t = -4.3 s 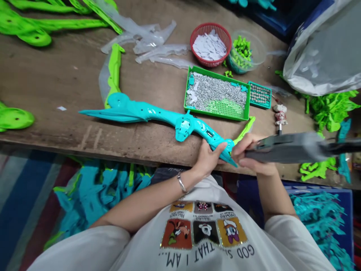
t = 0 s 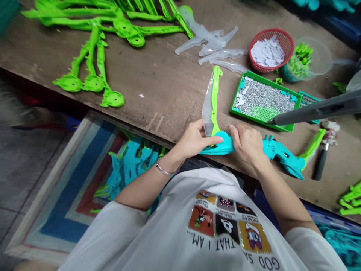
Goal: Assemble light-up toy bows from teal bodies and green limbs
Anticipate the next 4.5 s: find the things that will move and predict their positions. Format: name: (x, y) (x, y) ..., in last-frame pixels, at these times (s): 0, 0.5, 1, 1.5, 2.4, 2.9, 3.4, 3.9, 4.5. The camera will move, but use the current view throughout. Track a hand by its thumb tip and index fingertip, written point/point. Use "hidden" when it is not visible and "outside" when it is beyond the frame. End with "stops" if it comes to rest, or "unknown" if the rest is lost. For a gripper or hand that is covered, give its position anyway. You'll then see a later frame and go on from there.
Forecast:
teal toy bow with green limbs: (266, 147) (266, 146) (264, 146) (264, 144) (262, 141) (262, 140) (265, 141) (267, 144) (265, 136)
left hand: (225, 141)/(216, 131) (220, 157)/(222, 137) (225, 151)/(221, 137) (221, 146)/(216, 151) (219, 135)/(213, 136) (218, 131)/(214, 131) (211, 132)/(213, 134) (209, 139)/(211, 139) (213, 133)/(209, 135)
right hand: (228, 127)/(232, 134) (231, 129)/(234, 144) (225, 125)/(230, 138) (220, 118)/(225, 133) (230, 112)/(232, 125) (233, 114)/(236, 125) (224, 114)/(227, 124) (229, 119)/(233, 130) (268, 129)/(281, 131)

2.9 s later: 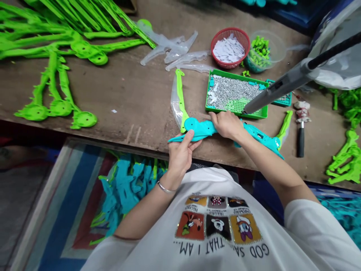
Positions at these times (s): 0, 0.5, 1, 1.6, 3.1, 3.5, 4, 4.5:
grey electric screwdriver: (279, 88) (279, 88) (279, 88) (279, 88) (271, 85) (267, 85) (243, 102) (213, 122)
left hand: (194, 130)/(193, 131) (187, 132)/(193, 134) (187, 140)/(192, 140) (191, 134)/(190, 137) (190, 133)/(191, 136) (188, 132)/(191, 135) stops
right hand: (209, 112)/(217, 122) (199, 114)/(207, 123) (205, 117)/(213, 128) (237, 119)/(248, 119) (245, 81)/(248, 81) (243, 81)/(246, 83) unknown

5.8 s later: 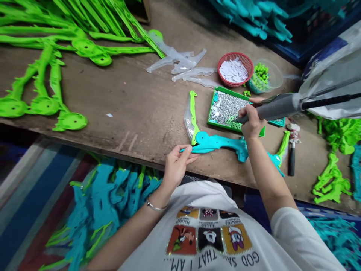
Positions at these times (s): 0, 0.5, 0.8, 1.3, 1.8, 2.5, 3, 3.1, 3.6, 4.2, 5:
teal toy bow with green limbs: (240, 147) (244, 147) (242, 146) (238, 149) (225, 145) (222, 144) (216, 153) (216, 155) (222, 157) stops
grey electric screwdriver: (271, 110) (243, 122) (223, 121) (283, 120) (305, 126) (284, 115) stops
left hand: (193, 146)/(191, 148) (192, 146)/(192, 148) (192, 146)/(192, 147) (191, 145)/(188, 146) (158, 142)/(152, 143) (229, 161)/(226, 126) (221, 164)/(221, 142) (221, 164)/(221, 145) (222, 161)/(222, 149) (229, 161)/(222, 151) (230, 159)/(224, 151)
right hand: (251, 103)/(252, 103) (211, 122)/(213, 117) (193, 129)/(200, 132) (241, 118)/(238, 110) (271, 123)/(276, 120) (254, 143)/(262, 138) (237, 163)/(239, 152) (238, 164)/(240, 154) (241, 151)/(237, 146) (235, 151)/(236, 147) (234, 151)/(241, 147)

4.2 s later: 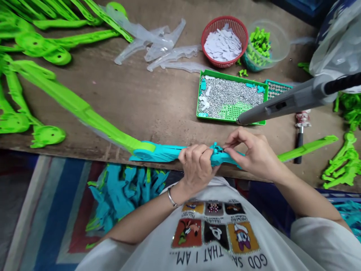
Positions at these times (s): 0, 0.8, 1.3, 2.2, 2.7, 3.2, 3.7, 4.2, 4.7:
left hand: (223, 159)/(213, 150) (222, 159)/(215, 151) (223, 159)/(215, 151) (230, 162)/(215, 136) (231, 164)/(217, 137) (230, 160)/(219, 142) (227, 158)/(219, 146) stops
right hand: (227, 149)/(228, 145) (227, 150)/(234, 144) (227, 150)/(229, 141) (225, 148)/(231, 139) (230, 153)/(231, 141) (234, 150)/(228, 141) (234, 150)/(226, 150) (230, 152)/(226, 157) (226, 151)/(229, 154)

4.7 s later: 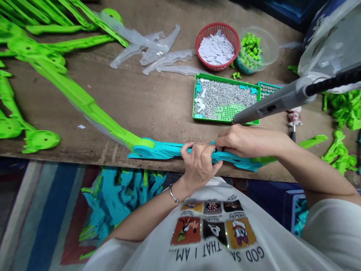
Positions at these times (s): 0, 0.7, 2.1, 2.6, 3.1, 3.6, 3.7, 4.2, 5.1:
left hand: (224, 158)/(216, 147) (223, 158)/(216, 145) (228, 158)/(218, 148) (229, 159)/(218, 149) (227, 158)/(218, 149) (212, 159)/(218, 149) (209, 158)/(217, 150) (216, 156)/(219, 148) (220, 149)/(225, 150)
right hand: (222, 150)/(225, 154) (231, 148)/(221, 147) (225, 145)/(228, 148) (226, 149)/(230, 153) (227, 150)/(229, 152) (227, 149)/(227, 151) (225, 149)/(225, 151) (231, 156)/(225, 148) (229, 160)/(225, 152)

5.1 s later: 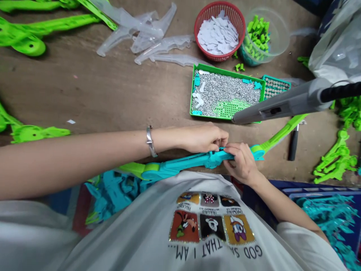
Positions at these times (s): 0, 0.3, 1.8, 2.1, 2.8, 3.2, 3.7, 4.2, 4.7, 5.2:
teal toy bow with green limbs: (212, 160) (212, 159) (212, 160) (212, 160) (213, 164) (213, 168) (213, 167) (213, 167) (213, 170) (211, 162)
left hand: (218, 149)/(223, 151) (215, 147)/(218, 153) (219, 145)/(219, 149) (219, 146)/(219, 149) (218, 150)/(217, 154) (216, 158)/(222, 156) (216, 157)/(218, 160) (215, 157)/(218, 160) (217, 160)/(216, 165) (212, 152)/(213, 144)
right hand: (227, 159)/(223, 151) (227, 159)/(223, 151) (227, 157)/(224, 151) (227, 157)/(224, 151) (225, 159)/(223, 148) (226, 164)/(227, 159) (226, 163)/(226, 158) (226, 163)/(225, 158) (226, 166)/(226, 162) (223, 161)/(227, 155)

